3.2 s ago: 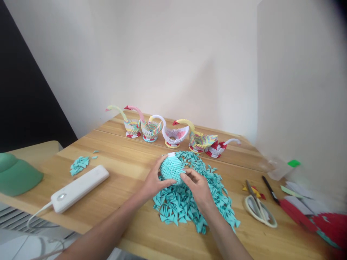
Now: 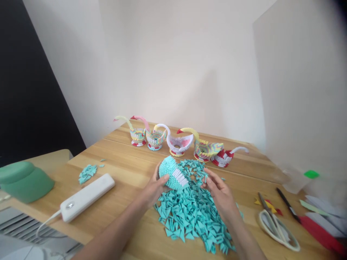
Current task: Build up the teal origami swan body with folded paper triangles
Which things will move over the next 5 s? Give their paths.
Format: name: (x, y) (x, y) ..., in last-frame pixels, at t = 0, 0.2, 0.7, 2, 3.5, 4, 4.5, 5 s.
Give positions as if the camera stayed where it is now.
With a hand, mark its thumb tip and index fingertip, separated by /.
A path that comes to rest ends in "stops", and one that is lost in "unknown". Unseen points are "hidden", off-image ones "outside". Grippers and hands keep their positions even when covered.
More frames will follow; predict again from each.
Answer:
teal origami swan body: (172, 174) (173, 174) (180, 182) (182, 184) (185, 187) (182, 184) (181, 180) (176, 174)
folded teal paper triangle: (204, 174) (205, 179) (202, 183) (202, 182) (203, 184) (202, 184) (201, 183) (199, 183)
left hand: (169, 174)/(166, 161) (174, 183)/(166, 161) (181, 197)/(174, 167) (181, 201)/(178, 169) (182, 205)/(183, 178) (182, 203)/(175, 169) (180, 196)/(172, 165) (174, 185)/(172, 169)
right hand: (207, 177)/(204, 170) (204, 179)/(203, 177) (203, 184)/(202, 183) (207, 181)/(204, 181) (206, 183)/(204, 183) (206, 182)/(204, 182) (204, 182)/(202, 182) (202, 182)/(200, 183)

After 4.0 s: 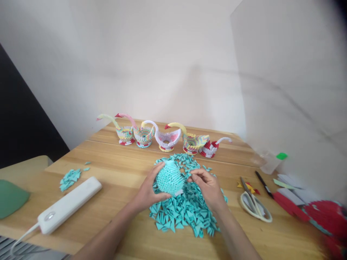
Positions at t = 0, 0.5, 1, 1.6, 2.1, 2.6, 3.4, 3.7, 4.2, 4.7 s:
teal origami swan body: (170, 178) (168, 174) (163, 169) (171, 175) (170, 174) (166, 171) (167, 174) (171, 180) stops
left hand: (170, 196)/(163, 164) (168, 189)/(159, 161) (162, 180)/(159, 164) (167, 187)/(167, 169) (167, 188)/(167, 168) (167, 187)/(156, 160) (163, 181)/(160, 160) (166, 187)/(165, 163) (167, 191)/(164, 164) (166, 190)/(164, 163)

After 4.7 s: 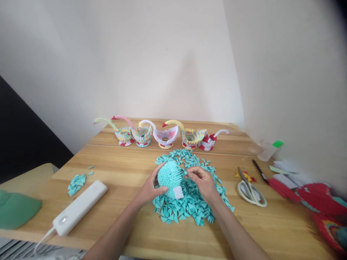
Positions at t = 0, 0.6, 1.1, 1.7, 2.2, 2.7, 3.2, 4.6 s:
teal origami swan body: (171, 178) (154, 162) (150, 161) (149, 160) (149, 161) (149, 161) (158, 165) (164, 170)
folded teal paper triangle: (185, 173) (185, 170) (185, 169) (184, 169) (184, 169) (183, 169) (175, 161) (171, 165)
left hand: (167, 189)/(164, 163) (160, 173)/(144, 154) (157, 170)/(138, 154) (156, 169)/(137, 154) (156, 169)/(137, 154) (156, 169)/(137, 154) (163, 177)/(148, 155) (167, 185)/(157, 158)
right hand: (188, 172)/(187, 173) (187, 170)/(186, 167) (187, 169)/(185, 166) (186, 170)/(185, 167) (186, 170)/(185, 167) (186, 170)/(184, 167) (177, 161)/(177, 160) (174, 164)/(173, 167)

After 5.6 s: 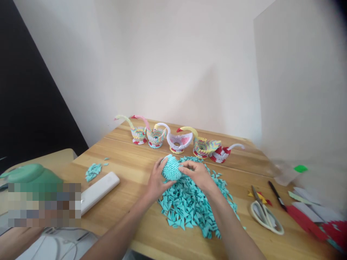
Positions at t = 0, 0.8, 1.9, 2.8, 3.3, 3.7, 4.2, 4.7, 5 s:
teal origami swan body: (172, 168) (169, 165) (166, 165) (168, 165) (161, 161) (161, 162) (170, 167) stops
folded teal paper triangle: hidden hidden hidden hidden hidden hidden (195, 165) (190, 164) (188, 166)
left hand: (174, 180)/(167, 158) (173, 177)/(159, 155) (169, 172)/(159, 154) (173, 179)/(161, 155) (160, 163)/(151, 153) (162, 164)/(153, 154) (170, 173)/(162, 156) (170, 174)/(162, 155) (172, 175)/(163, 156)
right hand: (180, 168)/(179, 168) (176, 164)/(176, 165) (174, 164)/(179, 171) (175, 167)/(176, 165) (200, 166)/(196, 164) (193, 172)/(188, 171) (198, 166)/(194, 161) (191, 166)/(190, 162) (188, 168)/(186, 162)

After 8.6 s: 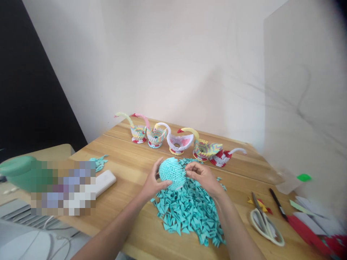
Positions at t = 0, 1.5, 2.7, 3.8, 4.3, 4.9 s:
teal origami swan body: (172, 174) (168, 169) (167, 169) (167, 169) (169, 170) (170, 173)
folded teal paper triangle: hidden hidden hidden (191, 167) (187, 167) (184, 171)
left hand: (171, 181)/(162, 158) (168, 174)/(160, 157) (164, 170)/(158, 157) (166, 172)/(160, 157) (167, 174)/(161, 157) (168, 177)/(164, 159)
right hand: (186, 171)/(186, 170) (193, 161)/(187, 161) (188, 175)/(186, 177) (193, 166)/(188, 164) (189, 166)/(185, 165) (186, 169)/(184, 170)

